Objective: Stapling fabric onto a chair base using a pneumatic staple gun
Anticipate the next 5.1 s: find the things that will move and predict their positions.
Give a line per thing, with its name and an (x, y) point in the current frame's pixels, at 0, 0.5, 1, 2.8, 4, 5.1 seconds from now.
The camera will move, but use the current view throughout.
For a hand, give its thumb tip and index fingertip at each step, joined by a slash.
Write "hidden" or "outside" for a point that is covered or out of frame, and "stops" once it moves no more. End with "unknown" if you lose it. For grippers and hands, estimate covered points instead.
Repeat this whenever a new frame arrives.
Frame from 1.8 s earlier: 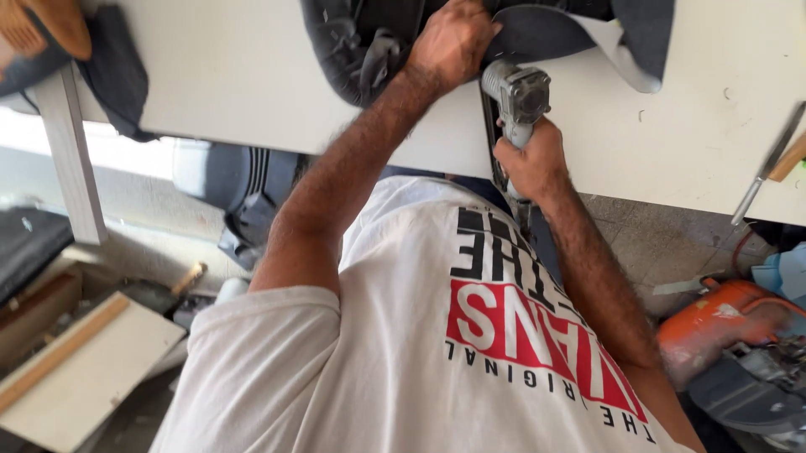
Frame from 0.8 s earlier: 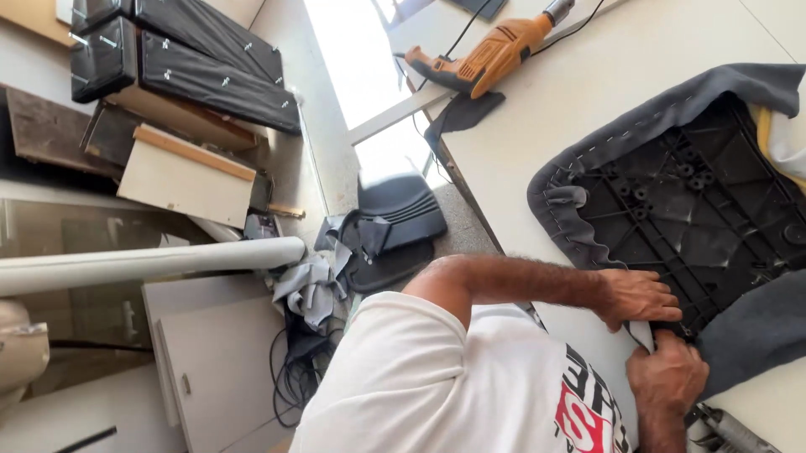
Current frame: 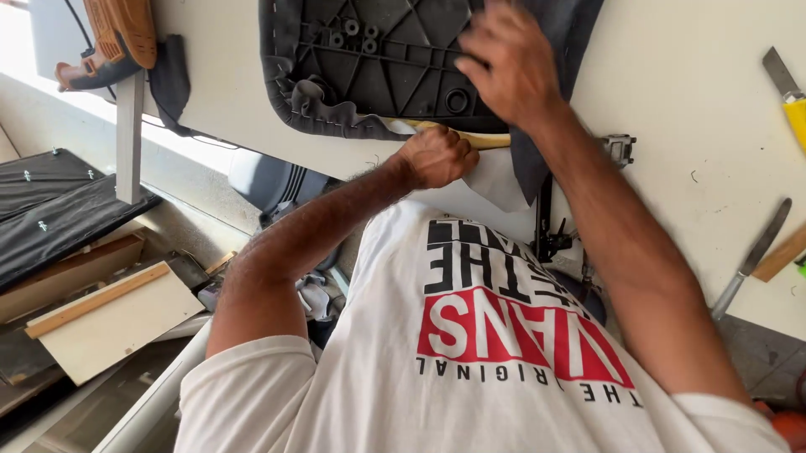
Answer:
grey pneumatic staple gun: (592, 182) (592, 182) (592, 182) (559, 213) (645, 173) (645, 173)
black chair seat base with grey fabric: (409, 57) (400, 31) (403, 41) hidden (381, 75) (376, 68)
left hand: (463, 153)/(459, 157) (486, 113)/(470, 114) (486, 103)/(471, 103) unknown
right hand: (457, 60)/(464, 40) (435, 13)/outside (619, 119)/(650, 66) (534, 229)/(533, 231) (467, 197)/(445, 152) (493, 177)/(527, 175)

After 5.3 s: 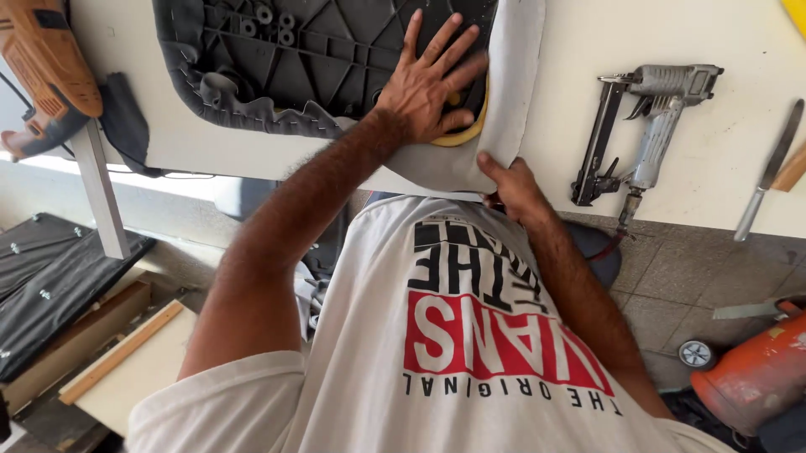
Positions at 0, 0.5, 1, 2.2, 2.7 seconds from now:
grey pneumatic staple gun: (650, 123) (650, 123) (650, 123) (510, 159) (532, 164)
left hand: (479, 122)/(492, 56) (458, 102)/(479, 56) (449, 97)/(453, 98) (454, 94)/(453, 92) (455, 93)/(453, 92)
right hand: (482, 151)/(488, 161) (476, 155)/(495, 187) (461, 90)/(468, 110) (503, 183)/(504, 183) (524, 186)/(526, 183)

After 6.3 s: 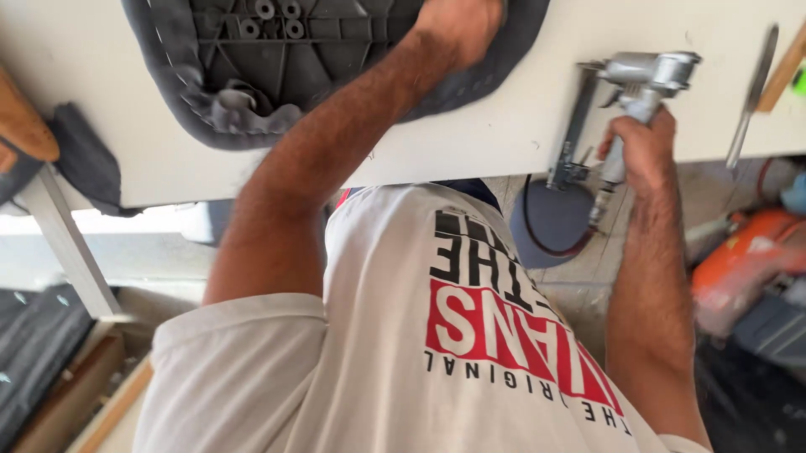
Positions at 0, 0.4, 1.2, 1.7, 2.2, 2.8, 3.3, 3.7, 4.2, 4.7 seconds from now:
grey pneumatic staple gun: (630, 111) (639, 147) (639, 147) (639, 147) (641, 131) (446, 166) (603, 130) (585, 143) stops
black chair seat base with grey fabric: (327, 57) (348, 43) (438, 19) (418, 21) (431, 33) (427, 32) (421, 37) (421, 18) (414, 15) (430, 20)
left hand: (482, 35)/(479, 36) (424, 114)/(410, 110) (378, 79)/(369, 17) (419, 126)/(372, 30) (420, 91)/(381, 17) (419, 93)/(381, 15) (415, 90)/(379, 14) (413, 92)/(352, 11) (412, 117)/(355, 19) (425, 76)/(366, 2)
right hand: (614, 129)/(624, 110) (455, 143)/(468, 78) (428, 148)/(471, 143) (390, 101)/(420, 94) (627, 138)/(670, 122) (449, 189)/(458, 179) (596, 142)/(617, 127) (428, 111)/(454, 78) (392, 84)/(396, 76) (605, 136)/(670, 100)

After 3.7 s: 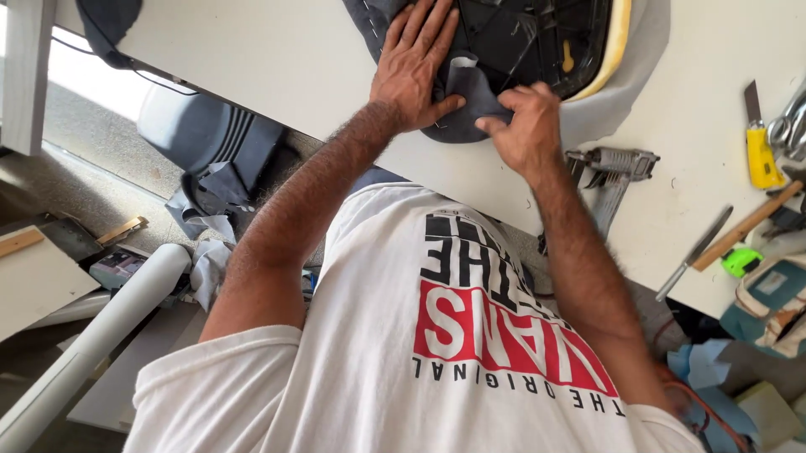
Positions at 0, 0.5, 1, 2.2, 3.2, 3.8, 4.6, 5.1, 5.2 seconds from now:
grey pneumatic staple gun: (611, 182) (611, 182) (611, 182) (490, 171) (511, 174) (572, 199) (650, 192) stops
black chair seat base with grey fabric: (504, 44) (504, 36) (505, 52) (490, 51) (474, 70) (475, 58) (441, 65) (441, 82) (440, 80)
left hand: (468, 103)/(456, 13) (473, 113)/(456, 19) (479, 97)/(462, 16) (463, 95)/(495, 41) (486, 84)/(483, 91) (473, 88)/(488, 81) (461, 168)/(454, 169) (478, 72)/(466, 37) (482, 73)/(477, 22)
right hand: (473, 125)/(508, 103) (455, 88)/(463, 81) (592, 205)/(649, 189) (474, 200)/(483, 203) (497, 202)/(493, 186) (545, 224)/(556, 215) (507, 161)/(505, 168) (477, 180)/(472, 170) (486, 191)/(485, 176)

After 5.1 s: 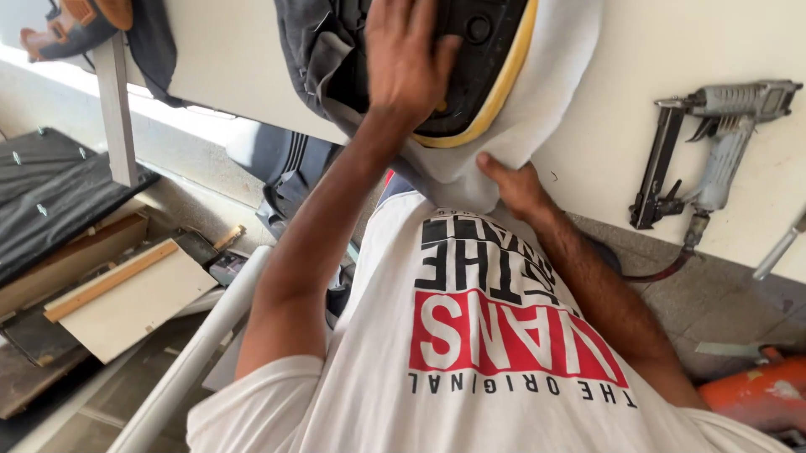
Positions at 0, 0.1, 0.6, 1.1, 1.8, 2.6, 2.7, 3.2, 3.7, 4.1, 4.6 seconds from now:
grey pneumatic staple gun: (712, 145) (712, 145) (712, 145) (712, 145) (716, 143) (508, 162) (542, 165) (670, 125) stops
black chair seat base with grey fabric: (422, 63) (420, 61) (412, 40) (424, 29) (423, 52) (439, 56) (431, 58) (460, 20) outside outside outside
left hand: (454, 44)/(437, 10) (466, 44)/outside (461, 51)/outside (436, 83)/(435, 57) (439, 68)/(430, 80) (452, 72)/(442, 71) (450, 71)/(440, 73) (422, 45)/(404, 63) (437, 36)/(418, 27) (421, 30)/outside (411, 146)/(395, 50)
right hand: (478, 159)/(479, 149) (485, 170)/(494, 153) (454, 151)/(471, 158) (460, 65)/(468, 68) (695, 177)/(760, 149) (497, 195)/(505, 199) (527, 196)/(529, 199) (554, 139)/(588, 106) (438, 130)/(483, 115) (426, 121)/(451, 103) (423, 141)/(455, 122)

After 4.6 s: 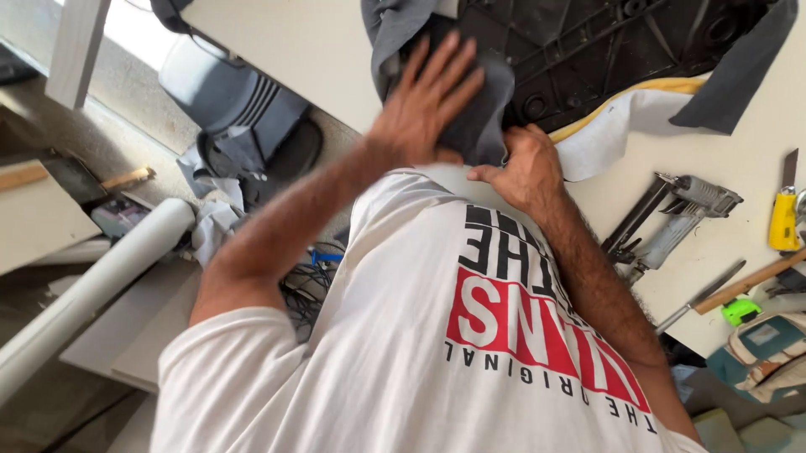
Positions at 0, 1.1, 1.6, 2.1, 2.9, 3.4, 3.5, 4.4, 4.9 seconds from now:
grey pneumatic staple gun: (671, 224) (660, 219) (523, 205) (554, 203) (643, 194) (643, 194) (643, 194) (510, 178) (597, 211)
black chair seat base with grey fabric: (573, 57) (519, 80) (498, 84) (507, 79) (580, 33) (566, 55) (565, 53) (546, 76) (518, 61)
left hand: (462, 169)/(486, 79) (476, 129)/(493, 47) (491, 121)/(504, 45) (490, 113)/(503, 39) (483, 124)/(508, 39) (494, 131)/(505, 37) (495, 129)/(506, 34) (508, 131)/(516, 44) (551, 152)/(571, 76)
right hand: (471, 166)/(502, 157) (632, 242)/(664, 243) (502, 235)/(505, 242) (537, 231)/(536, 232) (487, 105)/(514, 104) (640, 140)/(659, 124) (644, 188)/(689, 182) (504, 216)/(506, 207) (547, 239)/(561, 230)

